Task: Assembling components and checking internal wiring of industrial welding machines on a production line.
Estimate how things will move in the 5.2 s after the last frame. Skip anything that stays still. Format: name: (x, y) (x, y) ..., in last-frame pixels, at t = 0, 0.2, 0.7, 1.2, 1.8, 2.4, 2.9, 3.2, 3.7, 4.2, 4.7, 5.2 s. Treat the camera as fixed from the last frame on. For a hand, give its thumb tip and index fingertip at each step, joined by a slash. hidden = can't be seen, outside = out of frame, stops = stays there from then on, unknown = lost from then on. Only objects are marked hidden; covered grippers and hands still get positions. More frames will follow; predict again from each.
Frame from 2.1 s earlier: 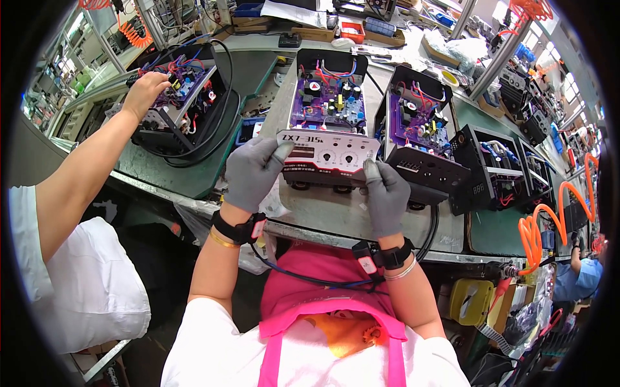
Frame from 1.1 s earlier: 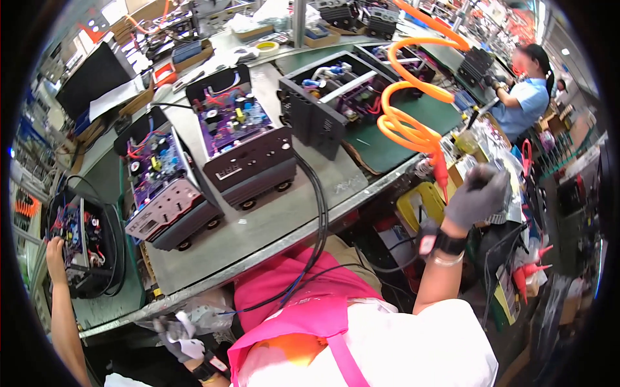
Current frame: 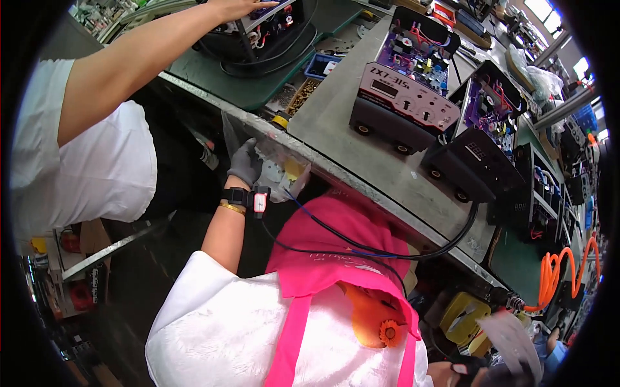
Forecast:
white ZX7-315 panel sticker: (512, 343) (464, 237) (437, 177) (440, 181) (445, 197) (444, 182) (444, 183) (444, 182) (444, 183) (444, 183) (444, 191) (457, 205)
white sticker backing paper: hidden hidden hidden hidden hidden hidden hidden hidden hidden hidden (415, 228) (422, 177)
left hand: (252, 144)/(259, 139) (242, 142)/(242, 136) (441, 186)/(444, 195) (444, 186)/(445, 195) (440, 171)/(440, 187) (446, 183)/(449, 198) (449, 192)/(448, 203) (450, 193)/(445, 206) (444, 195)/(445, 199) (443, 202)/(444, 199) (438, 204)/(442, 203) (368, 144)/(395, 138)
right hand: (532, 352)/(539, 337) (493, 270)/(503, 256) (437, 224)/(453, 193) (440, 225)/(454, 196) (445, 220)/(454, 193) (433, 222)/(456, 182) (434, 222)/(462, 181) (435, 220)/(462, 180) (440, 217)/(462, 178) (437, 216)/(455, 184) (435, 216)/(451, 182) (479, 215)/(473, 200)

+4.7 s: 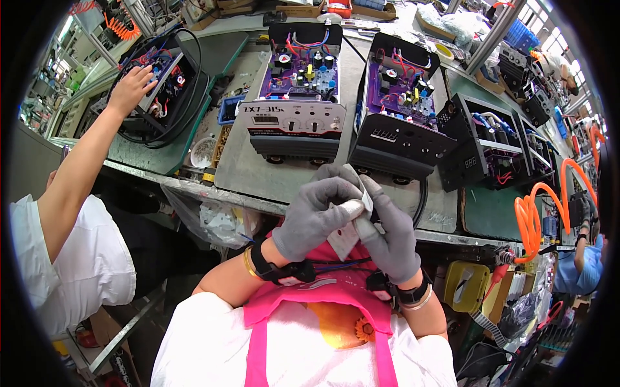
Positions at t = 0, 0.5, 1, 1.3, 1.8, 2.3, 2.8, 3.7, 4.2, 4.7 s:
white ZX7-315 panel sticker: (360, 192) (395, 192) (374, 197) (388, 187) (409, 149) (406, 146) stops
white sticker backing paper: (343, 238) (320, 192) (311, 278) (300, 249) (337, 206) (337, 204) (344, 200) stops
left hand: (355, 208)/(361, 204) (255, 185)/(275, 170) (363, 222)/(360, 211) (344, 195)/(344, 193) (365, 150)/(360, 152) (360, 145)/(353, 150) (364, 144)/(359, 150) (365, 142)/(360, 144) (362, 143)/(357, 144) (364, 140)/(352, 148)
right hand: (363, 217)/(366, 179) (422, 193)/(411, 180) (389, 233)/(386, 223) (427, 198)/(430, 179) (442, 165)/(441, 164) (439, 161)/(438, 161) stops

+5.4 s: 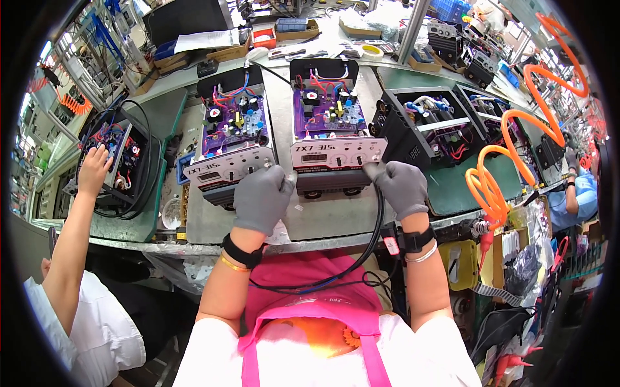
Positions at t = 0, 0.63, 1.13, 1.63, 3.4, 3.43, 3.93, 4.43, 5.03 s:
white sticker backing paper: (280, 230) (184, 285) (196, 280) (211, 274) hidden hidden hidden hidden hidden
black control knob: hidden hidden hidden hidden hidden hidden (369, 198) (371, 168) (363, 164)
black control knob: hidden hidden hidden hidden (308, 249) (307, 248) (315, 225) (324, 217) (321, 218)
left hand: (296, 179)/(278, 188) (92, 162)/(96, 149) (184, 257)/(186, 249) (188, 258)/(189, 254) (310, 228)/(327, 224) (313, 227)/(328, 223) (320, 199)/(334, 195) (329, 190)/(341, 186) (325, 191)/(328, 193)
right hand: (366, 168)/(389, 182) (572, 219)/(568, 222) (515, 238)/(521, 231) (416, 228)/(421, 214) (336, 219)/(327, 192) (341, 216)/(333, 188) (363, 196)/(359, 181) (371, 173)/(368, 159) (362, 172)/(364, 155)

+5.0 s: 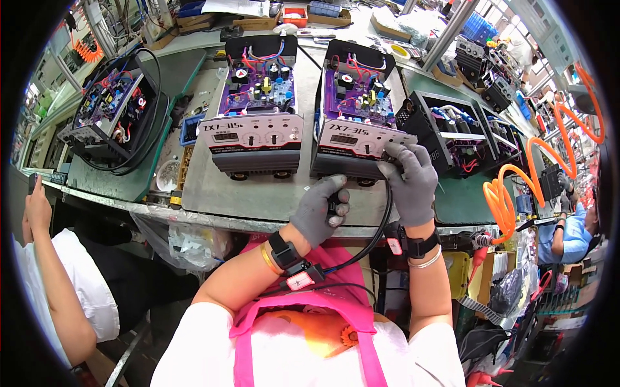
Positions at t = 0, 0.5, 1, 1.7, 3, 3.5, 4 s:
black control knob: (333, 203) (343, 206) (332, 211) (342, 208) (368, 147) stops
black control knob: hidden hidden hidden (329, 212) (344, 212) hidden hidden
left hand: (342, 176)/(344, 180) (352, 182)/(353, 186) (338, 187)/(354, 189) (332, 185)/(344, 178) (352, 188)/(354, 179) (354, 190)/(354, 178) (317, 189)/(330, 187)
right hand: (384, 164)/(390, 147) (382, 158)/(386, 148) (382, 158)/(403, 126) (340, 219)/(339, 177) (369, 154)/(368, 145) (368, 151)/(365, 143) (359, 154)/(369, 117)

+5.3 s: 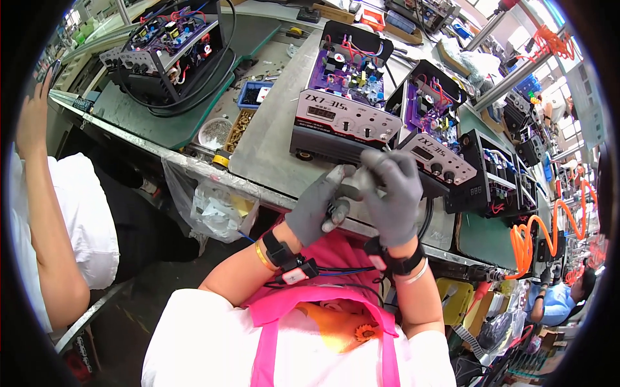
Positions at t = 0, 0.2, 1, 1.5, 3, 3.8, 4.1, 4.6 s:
black control knob: (366, 172) (371, 141) (366, 138) stops
black control knob: (331, 208) (324, 195) (329, 194) (325, 195) (366, 160) (340, 130) (342, 133) (345, 127)
left hand: (340, 172)/(358, 177) (330, 159)/(342, 161) (341, 170)/(339, 163) (338, 171)/(335, 164) (314, 176)/(338, 175) (339, 169)/(340, 163) (339, 174)/(335, 163) (332, 176)/(331, 164)
right hand: (370, 172)/(369, 157) (372, 144)/(372, 129) (364, 139)/(366, 138) (361, 145)/(363, 129) (358, 168)/(362, 145) (343, 130)/(349, 125) (349, 134)/(350, 129) (338, 138)/(350, 95)

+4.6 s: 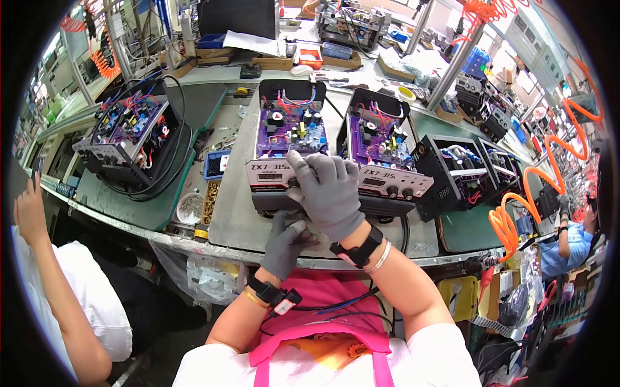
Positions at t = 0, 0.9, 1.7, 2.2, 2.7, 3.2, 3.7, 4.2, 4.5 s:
black power cable: (404, 237) (382, 271) (334, 195) (323, 245) stops
grey work pallet: (320, 242) (320, 242) (320, 242) (320, 242) (326, 235) (316, 235) (296, 240) (284, 241) (249, 234)
open welder with purple circuit board: (291, 140) (291, 140) (291, 140) (291, 140) (276, 148) (283, 146) (266, 150) (241, 148) (201, 145)
open welder with purple circuit board: (382, 150) (382, 150) (382, 150) (382, 150) (370, 159) (361, 161) (349, 165) (331, 162) (279, 150)
black welder chassis with crossbar: (453, 174) (453, 174) (455, 170) (468, 173) (465, 182) stops
left hand: (301, 225)/(298, 214) (377, 302)/(375, 276) (349, 158)/(355, 158) (345, 205)/(363, 154) (338, 269)/(341, 248) (415, 267)/(425, 251) (425, 250)/(435, 241) (417, 245)/(418, 243) (382, 245)/(384, 240)
right hand: (293, 192)/(290, 153) (401, 264)/(393, 254) (441, 187)/(447, 166) (455, 197)/(464, 180) (419, 222)/(425, 211) (470, 180)/(475, 176) (437, 188)/(439, 178) (435, 189)/(444, 186) (435, 192)/(446, 190)

